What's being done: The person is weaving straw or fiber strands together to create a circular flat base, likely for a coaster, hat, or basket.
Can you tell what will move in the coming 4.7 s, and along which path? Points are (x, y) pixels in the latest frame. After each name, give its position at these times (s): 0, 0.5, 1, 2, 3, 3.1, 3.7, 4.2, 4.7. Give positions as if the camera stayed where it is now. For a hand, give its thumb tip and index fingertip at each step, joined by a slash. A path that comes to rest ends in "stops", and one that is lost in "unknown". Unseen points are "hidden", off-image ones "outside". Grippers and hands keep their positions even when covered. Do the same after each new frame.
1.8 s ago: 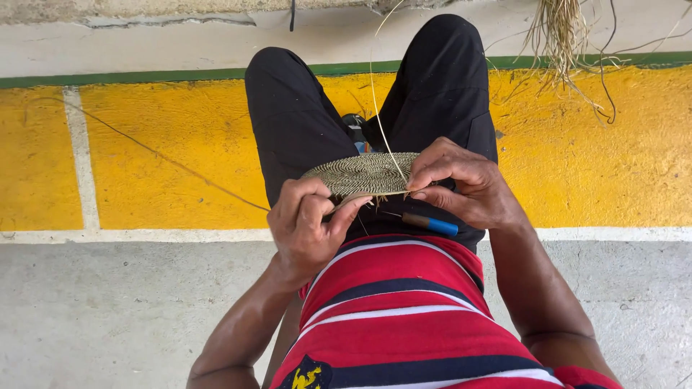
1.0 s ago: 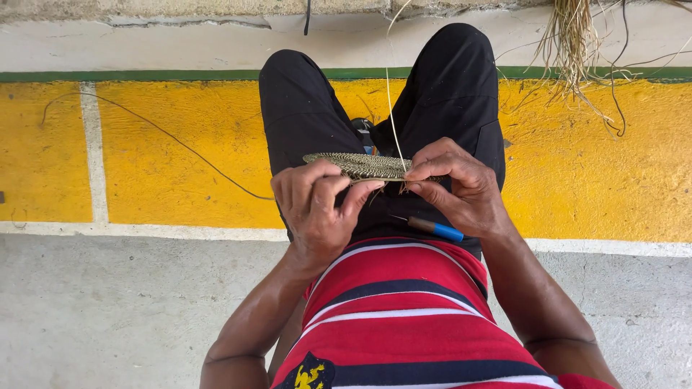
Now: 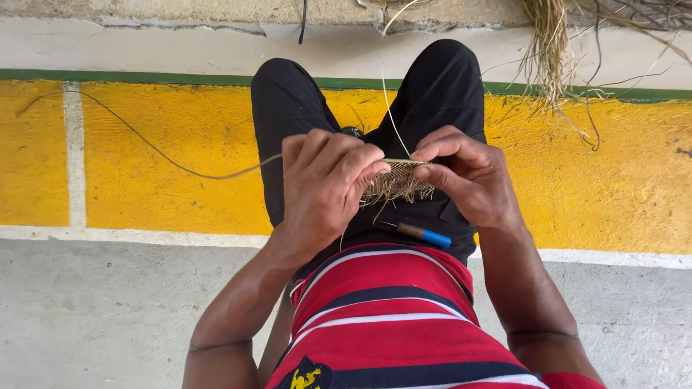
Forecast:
round woven straw base: (384, 178) (392, 158) (389, 152) (380, 147) (375, 154) (376, 155) (388, 164) (395, 177) (388, 169)
pale straw stitching strand: (386, 97) (396, 68) (452, 80) (491, 57) (500, 69) (499, 71) (500, 97) (432, 212) (451, 80)
long dark fiber strand: (154, 149) (167, 130) (173, 120) (184, 113) (182, 113) (184, 115) (189, 108) (208, 106) (190, 111)
left hand: (390, 170)/(382, 154) (401, 130)/(401, 122) (407, 106)/(418, 101) (405, 96)/(422, 94) (406, 110)/(424, 104) (406, 113)/(424, 107) (404, 130)/(425, 123) (401, 155)/(432, 150) (408, 133)/(429, 130)
right hand: (419, 176)/(418, 163) (425, 97)/(411, 114) (510, 46)/(505, 57) (426, 115)/(432, 116) (422, 116)/(428, 113) (422, 120)/(427, 117) (429, 136)/(432, 123) (428, 148)/(420, 139) (459, 75)/(444, 76)

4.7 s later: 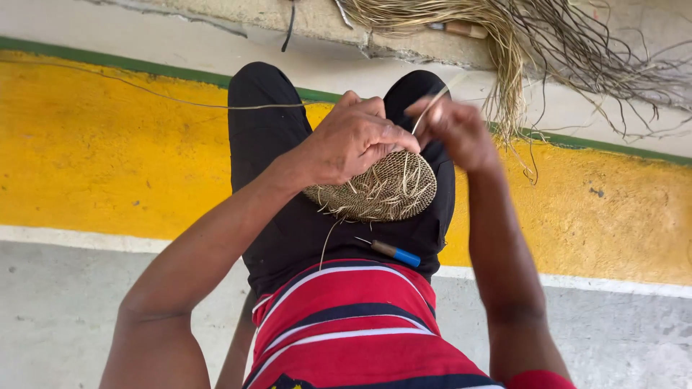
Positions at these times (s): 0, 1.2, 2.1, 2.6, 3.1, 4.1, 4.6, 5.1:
round woven straw base: (371, 182) (370, 172) (363, 173) (371, 177) (371, 174) (366, 169) (358, 172) (356, 172)
pale straw stitching strand: (430, 106) (442, 71) (478, 124) (401, 171) (445, 99) (430, 71) (461, 106) (460, 107)
long dark fiber strand: (162, 95) (163, 95) (156, 96) (163, 107) (163, 107) (157, 117) (149, 118) (150, 119)
left hand: (393, 150)/(415, 149) (401, 131)/(409, 130) (397, 129)/(417, 127) (391, 140)/(408, 140) (399, 135)/(408, 136) (386, 120)/(394, 122) (387, 118)/(398, 122) (390, 123)/(400, 123)
right hand: (439, 102)/(423, 101) (461, 124)/(488, 107) (412, 141)/(417, 134) (408, 136)/(401, 130) (424, 107)/(410, 111) (464, 126)/(478, 113) (403, 133)/(409, 131) (396, 135)/(400, 132)

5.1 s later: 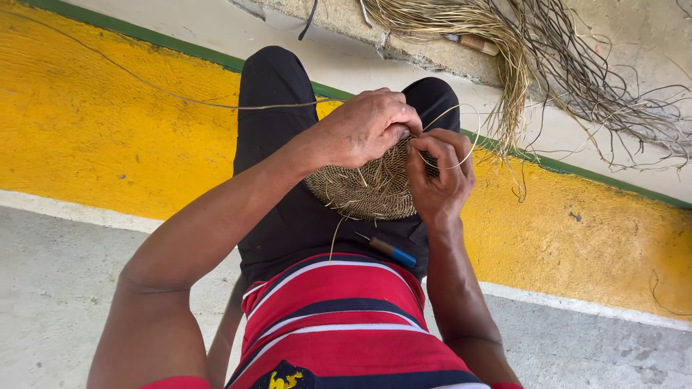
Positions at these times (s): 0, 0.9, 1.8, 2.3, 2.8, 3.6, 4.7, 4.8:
round woven straw base: (365, 176) (393, 185) (385, 181) (375, 174) (366, 178) (366, 180) (392, 212) (393, 207)
pale straw stitching strand: (477, 128) (411, 204) (416, 116) (451, 113) (473, 122) (468, 118) (406, 255) (431, 170)
long dark fiber strand: (162, 91) (189, 94) (175, 96) (153, 108) (157, 108) (155, 116) (202, 99) (196, 98)
left hand: (406, 133)/(415, 135) (406, 154)/(424, 154) (408, 145)/(418, 144) (394, 129)/(405, 131) (402, 130)/(412, 131) (401, 135)/(395, 137) (395, 215)/(402, 200) (400, 203)/(405, 192)
right hand: (410, 146)/(416, 143) (416, 153)/(410, 141) (438, 71)/(439, 102) (575, 126)/(563, 119) (409, 150)/(419, 149) (410, 150)/(417, 148) (423, 199)/(417, 188) (468, 154)/(450, 148)

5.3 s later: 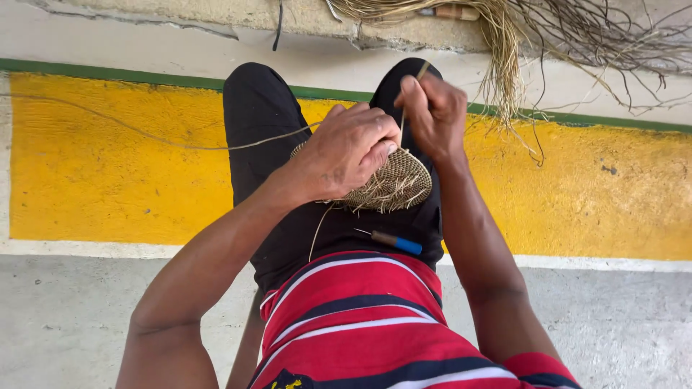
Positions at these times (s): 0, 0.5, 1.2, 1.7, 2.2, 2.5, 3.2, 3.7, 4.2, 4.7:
round woven straw base: (378, 180) (378, 180) (358, 199) (360, 196) (383, 189) (385, 167) (365, 153) (363, 156) (365, 159) (371, 167)
pale straw stitching strand: (404, 113) (376, 123) (381, 115) (383, 117) (386, 111) (421, 75) (460, 94) (460, 92) (449, 102) (437, 158)
long dark fiber strand: (157, 138) (156, 144) (150, 175) (148, 169) (160, 150) (155, 150) (156, 143) (154, 135) (159, 131) (159, 113)
left hand: (394, 150)/(390, 149) (376, 172)/(376, 160) (362, 218)/(339, 207) (371, 212)/(347, 207) (377, 186)/(380, 172) (386, 152)/(382, 146) (385, 101)/(403, 103) (388, 102)/(407, 106) (387, 111)/(404, 110) (392, 129)/(413, 132)
right hand: (408, 82)/(410, 109) (417, 148)/(411, 146) (389, 213)/(403, 201) (392, 209)/(402, 198) (407, 156)/(402, 163) (417, 109)/(418, 131) (410, 127)/(417, 124) (408, 119)/(414, 120) (402, 127)/(407, 121) (411, 128)/(405, 119)

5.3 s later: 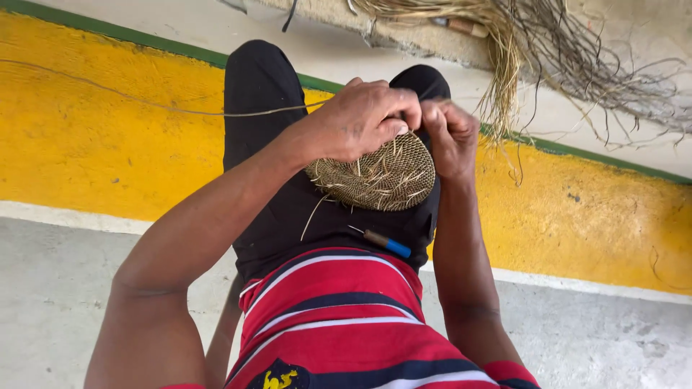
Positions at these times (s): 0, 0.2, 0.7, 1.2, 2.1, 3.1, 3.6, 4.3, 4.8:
pale straw stitching strand: (430, 110) (424, 121) (450, 111) (463, 127) (463, 130) (433, 106) (420, 121) (457, 131) (444, 125)
long dark fiber strand: (157, 105) (161, 103) (151, 104) (156, 99) (156, 103) (156, 100) (160, 122) (156, 93) (157, 107)
left hand: (406, 129)/(411, 128) (399, 132)/(399, 139) (402, 132)/(405, 136) (404, 134)/(409, 135) (404, 135)/(412, 136) (403, 141)/(408, 148) (403, 137)/(395, 140) (398, 135)/(407, 132) (402, 122)/(408, 124)
right hand: (431, 114)/(419, 117) (440, 95)/(444, 125) (523, 102)/(503, 112) (425, 149)/(435, 147) (417, 145)/(425, 147) (469, 68)/(457, 82) (437, 91)/(443, 124) (450, 157)/(459, 143) (503, 135)/(494, 125)

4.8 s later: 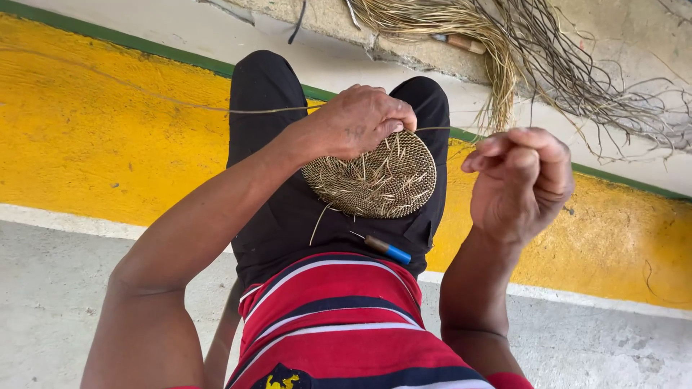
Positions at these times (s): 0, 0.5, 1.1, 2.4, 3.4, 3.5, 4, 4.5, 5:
pale straw stitching strand: (449, 129) (457, 126) (450, 129) (407, 162) (409, 116) (427, 109) (445, 113) (445, 124) (443, 128)
long dark fiber strand: (157, 96) (154, 100) (156, 102) (157, 108) (149, 117) (132, 122) (131, 123) (143, 119) (150, 114)
left hand: (404, 124)/(409, 127) (404, 128)/(413, 128) (404, 131)/(409, 134) (399, 143)/(413, 141) (396, 132)/(394, 133) (394, 130)/(403, 129) (388, 129)/(409, 125) (389, 129)/(407, 128) (390, 137)/(405, 132)
right hand: (505, 141)/(498, 131) (413, 150)/(422, 147) (406, 143)/(412, 140) (413, 131)/(411, 127) (423, 77)/(425, 98) (454, 78)/(442, 87) (416, 138)/(426, 134) (403, 143)/(410, 140) (399, 146)/(410, 144)

